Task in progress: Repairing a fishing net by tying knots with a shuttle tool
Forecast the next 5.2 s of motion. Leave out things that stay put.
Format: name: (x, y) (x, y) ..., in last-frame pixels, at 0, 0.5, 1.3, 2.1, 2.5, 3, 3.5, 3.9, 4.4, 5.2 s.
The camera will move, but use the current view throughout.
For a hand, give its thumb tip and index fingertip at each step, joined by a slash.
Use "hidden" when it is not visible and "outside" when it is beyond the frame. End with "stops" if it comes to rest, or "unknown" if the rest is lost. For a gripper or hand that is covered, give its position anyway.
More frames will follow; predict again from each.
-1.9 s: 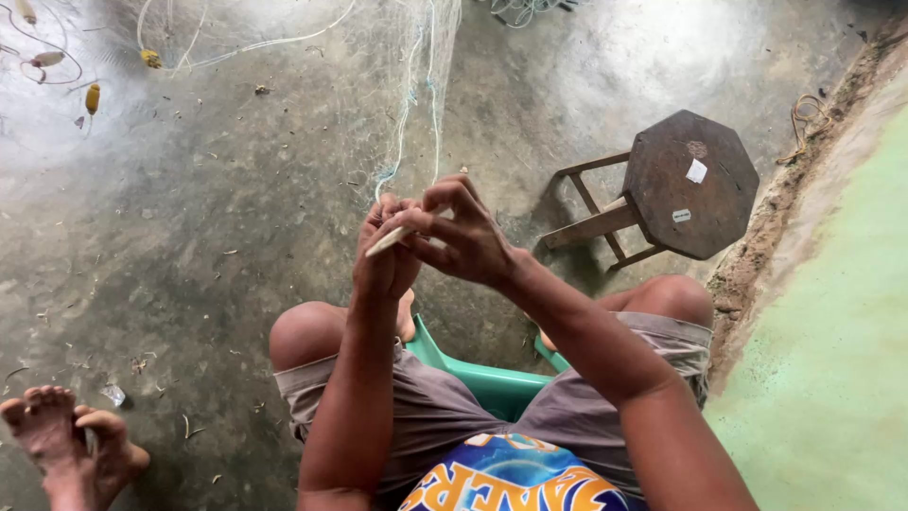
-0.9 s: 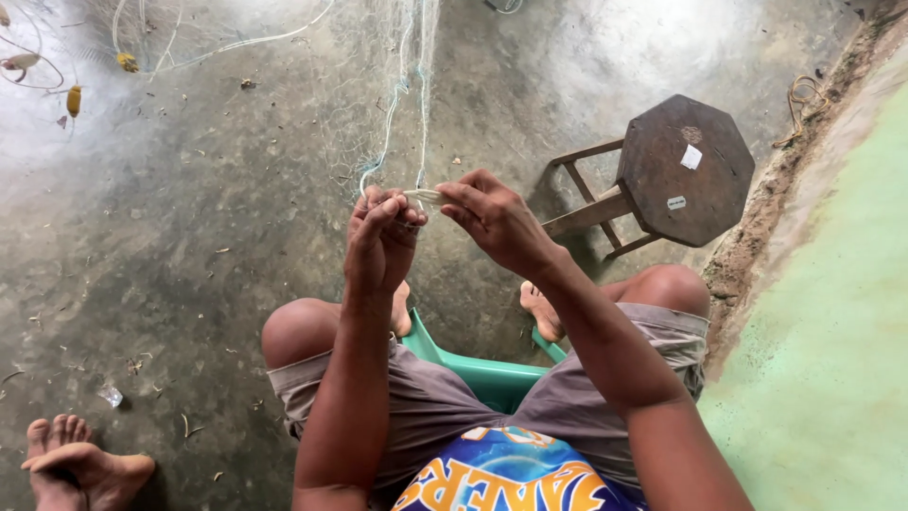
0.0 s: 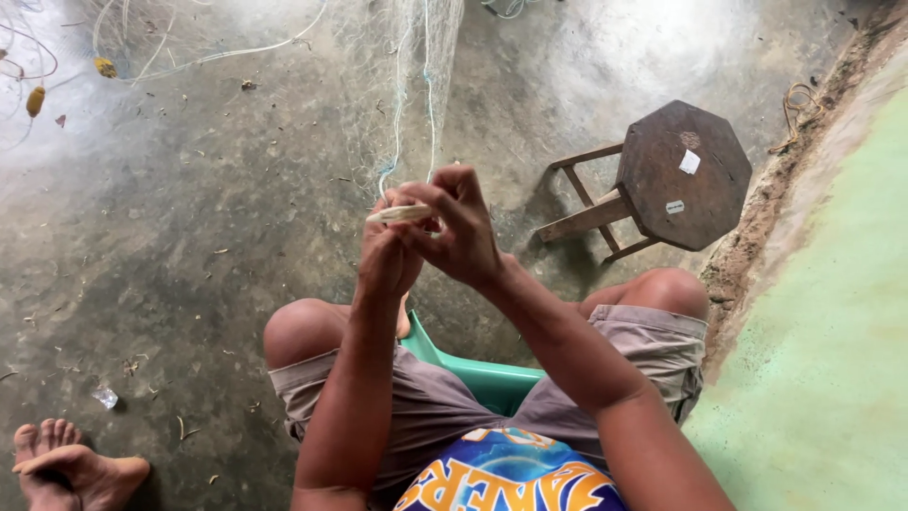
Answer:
clear fishing net with pale blue edge rope: (411, 99) (401, 106) (416, 102) (413, 107) (417, 111) (413, 106) (422, 105) (461, 89) (542, 111) (720, 147)
white netting shuttle: (404, 214) (552, 237) (600, 135) (571, 120) (544, 152) (557, 126) (586, 139) (628, 196) (642, 254) hidden
left hand: (416, 212)/(401, 215) (415, 201)/(395, 207) (414, 208)/(396, 208) (431, 221)/(404, 215) (435, 219)/(408, 217) (438, 213)/(409, 218) (442, 209)/(419, 219) (458, 205)/(442, 217) (528, 226)/(498, 250) (668, 255)/(661, 276)
right hand: (396, 224)/(407, 185) (561, 246)/(529, 231) (608, 133)/(573, 130) (553, 129)/(560, 129) (560, 158)/(569, 171) (569, 123)/(562, 136) (582, 136)/(571, 143) (605, 192)/(595, 194) (635, 249)/(616, 240) (623, 223)/(672, 195)

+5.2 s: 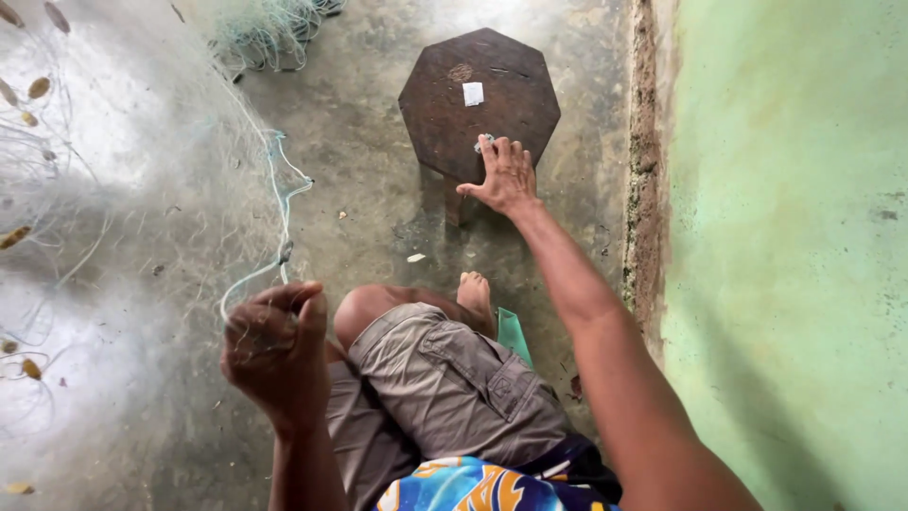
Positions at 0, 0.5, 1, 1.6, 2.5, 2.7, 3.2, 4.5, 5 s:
clear fishing net with pale blue edge rope: (263, 185) (268, 178) (267, 183) (218, 233) (168, 270) (167, 272) (163, 275) (200, 220) (208, 201)
white netting shuttle: hidden hidden hidden hidden (293, 352) hidden hidden (398, 172) (471, 76)
metal razor blade: (484, 143) (483, 181) (415, 208) (315, 248) (293, 304) (292, 305) (301, 301) (367, 44) (466, 101)
left hand: (315, 288)/(300, 319) (310, 283)/(294, 315) (317, 287)/(295, 325) (286, 329)/(268, 365) (264, 336)/(253, 366) (264, 337)/(253, 367) (264, 339)/(254, 368) (246, 337)/(244, 337) (244, 335)/(242, 338)
right hand: (457, 190)/(483, 135) (481, 180)/(480, 179) (357, 332)/(349, 325) (320, 261)/(315, 251) (297, 311)/(292, 302) (295, 312)/(291, 304) (302, 309)/(299, 301) (360, 57)/(364, 54) (464, 105)/(466, 107)

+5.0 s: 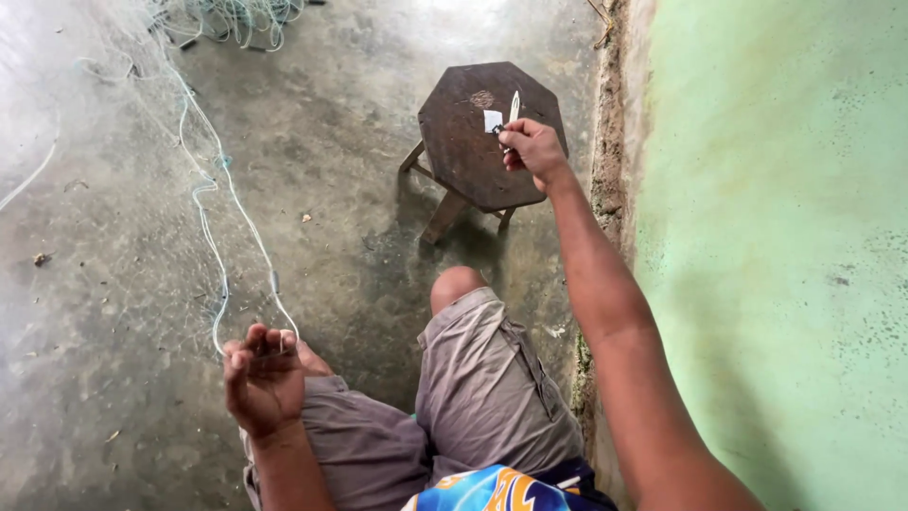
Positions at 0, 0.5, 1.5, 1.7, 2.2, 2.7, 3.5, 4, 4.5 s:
clear fishing net with pale blue edge rope: (216, 192) (240, 187) (241, 195) (240, 197) (236, 195) (222, 240) (283, 248) (280, 251) (280, 261)
white netting shuttle: (514, 109) (511, 120) (511, 120) (511, 120) (506, 122) (507, 158) stops
metal razor blade: (498, 131) (495, 147) (491, 174) stops
small white paper wrapper: (492, 121) (492, 124) (458, 184) (474, 158) (472, 169) stops
left hand: (242, 355)/(240, 359) (254, 344)/(251, 340) (251, 347)/(252, 346) (251, 348)/(250, 347) (251, 346)/(251, 346) (233, 392)/(240, 385) (230, 419)/(234, 406) (238, 446)/(240, 430) (239, 434)/(246, 426)
right hand: (500, 135)/(502, 137) (489, 141)/(492, 129) (455, 197)/(464, 186) (481, 162)/(481, 163) (504, 157)/(501, 148) (456, 218)/(452, 211) (460, 263)/(447, 262) (465, 252)/(454, 250) (467, 248)/(458, 253)

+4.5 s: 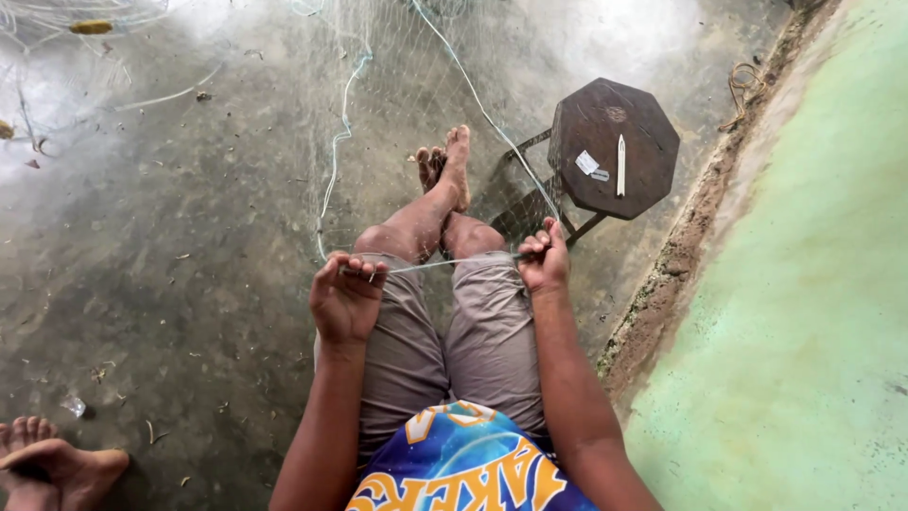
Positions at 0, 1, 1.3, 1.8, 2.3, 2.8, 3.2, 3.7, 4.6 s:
clear fishing net with pale blue edge rope: (418, 149) (435, 150) (440, 148) (441, 147) (473, 141) (510, 161) (498, 159) (505, 174) (475, 148)
left hand: (330, 262)/(342, 255) (376, 229)/(388, 226) (374, 229)/(386, 225) (368, 231)/(381, 224) (466, 306)/(488, 292) (526, 510)/outside (479, 475)/(490, 501) unknown
right hand: (557, 221)/(548, 220) (552, 221)/(548, 223) (551, 222)/(548, 222) (561, 223)/(557, 221) (557, 227)/(551, 224) (566, 225)/(560, 222) (564, 225)/(559, 223) (574, 228)/(568, 225) (605, 240)/(602, 233)

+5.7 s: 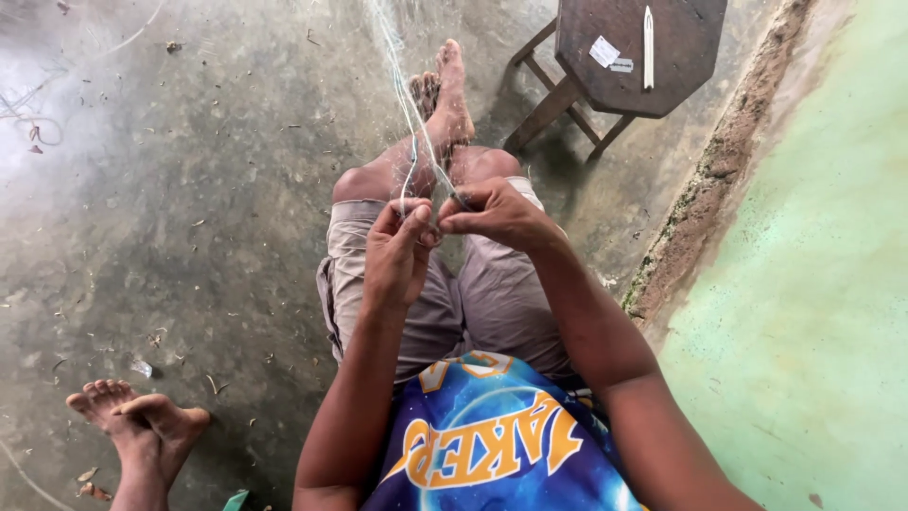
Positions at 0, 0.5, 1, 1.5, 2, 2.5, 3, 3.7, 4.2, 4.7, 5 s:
clear fishing net with pale blue edge rope: (418, 121) (421, 117) (438, 85) (437, 61) (407, 42) (409, 29) (403, 48) (406, 86) (408, 97) (412, 106) (409, 111)
metal razor blade: (620, 65) (620, 65) (620, 65) (620, 65) (620, 65) (613, 84) (545, 135) (467, 193) stops
left hand: (423, 209)/(422, 203) (418, 205)/(424, 191) (428, 209)/(426, 197) (434, 192)/(424, 171) (424, 210)/(413, 183) (401, 205)/(386, 179) (433, 197)/(415, 172) (457, 206)/(442, 182) (457, 208)/(440, 184) (456, 210)/(436, 188) (454, 209)/(436, 190)
right hand: (442, 229)/(442, 217) (466, 189)/(463, 187) (482, 166)/(480, 167) (480, 149)/(477, 148) (563, 107)/(569, 98) (587, 115)/(619, 77) (556, 123)/(557, 120) (463, 203)/(468, 189) (466, 197)/(468, 197) stops

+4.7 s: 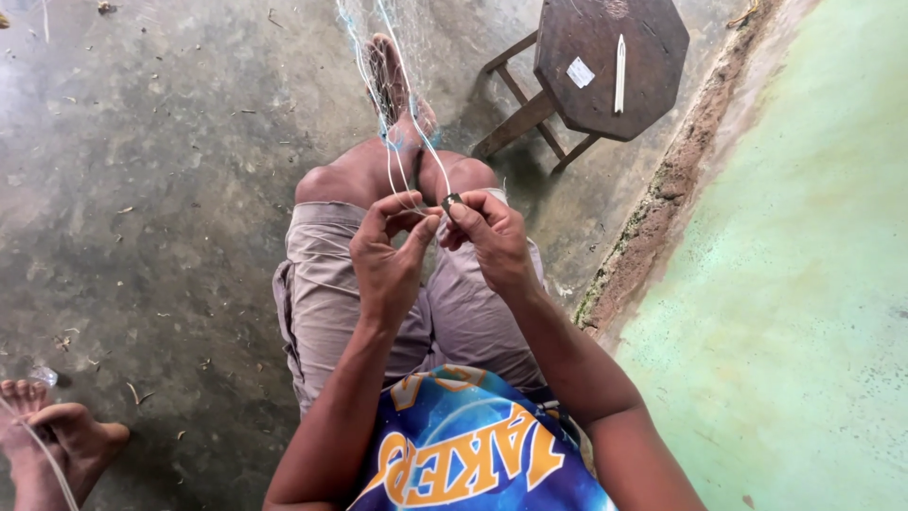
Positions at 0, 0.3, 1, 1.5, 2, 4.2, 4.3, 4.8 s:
clear fishing net with pale blue edge rope: (402, 106) (398, 111) (401, 113) (381, 99) (355, 54) (213, 115) (232, 133) (360, 65)
metal razor blade: (451, 202) (448, 204) (445, 208) (532, 146) (593, 103) (605, 84) stops
left hand: (441, 218)/(421, 194) (438, 217)/(420, 196) (438, 219)/(419, 200) (413, 219)/(393, 201) (388, 227)/(369, 212) (8, 410)/(29, 455) (9, 338)/(23, 362) (172, 232)/(191, 236)
right hand: (454, 205)/(451, 208) (451, 205)/(447, 207) (450, 208)/(444, 211) (523, 153)/(536, 136) (605, 102)/(602, 98) unknown

